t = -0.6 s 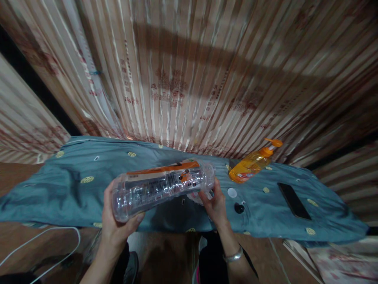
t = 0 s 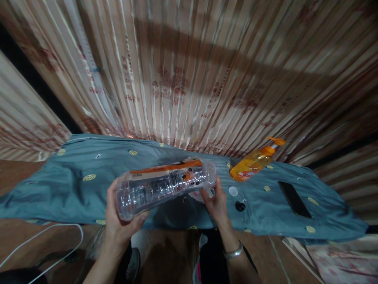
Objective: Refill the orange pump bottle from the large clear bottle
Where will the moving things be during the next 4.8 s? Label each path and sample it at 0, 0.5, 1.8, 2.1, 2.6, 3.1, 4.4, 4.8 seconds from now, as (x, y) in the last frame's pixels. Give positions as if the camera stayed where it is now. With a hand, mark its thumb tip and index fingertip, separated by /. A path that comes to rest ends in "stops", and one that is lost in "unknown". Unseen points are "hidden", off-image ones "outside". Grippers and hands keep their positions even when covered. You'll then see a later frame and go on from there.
left hand: (144, 207)/(122, 178) (146, 205)/(121, 179) (145, 212)/(119, 182) (146, 214)/(121, 182) (149, 205)/(122, 181) stops

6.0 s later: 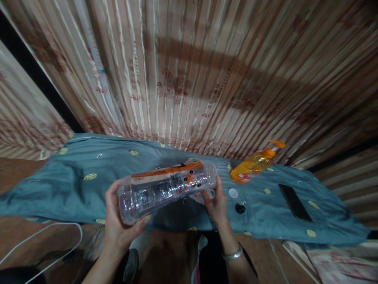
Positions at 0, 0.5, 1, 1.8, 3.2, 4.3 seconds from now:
left hand: (152, 207)/(123, 181) (152, 208)/(123, 182) (151, 211)/(123, 183) (149, 215)/(122, 188) (152, 211)/(127, 184) (149, 211)/(122, 184)

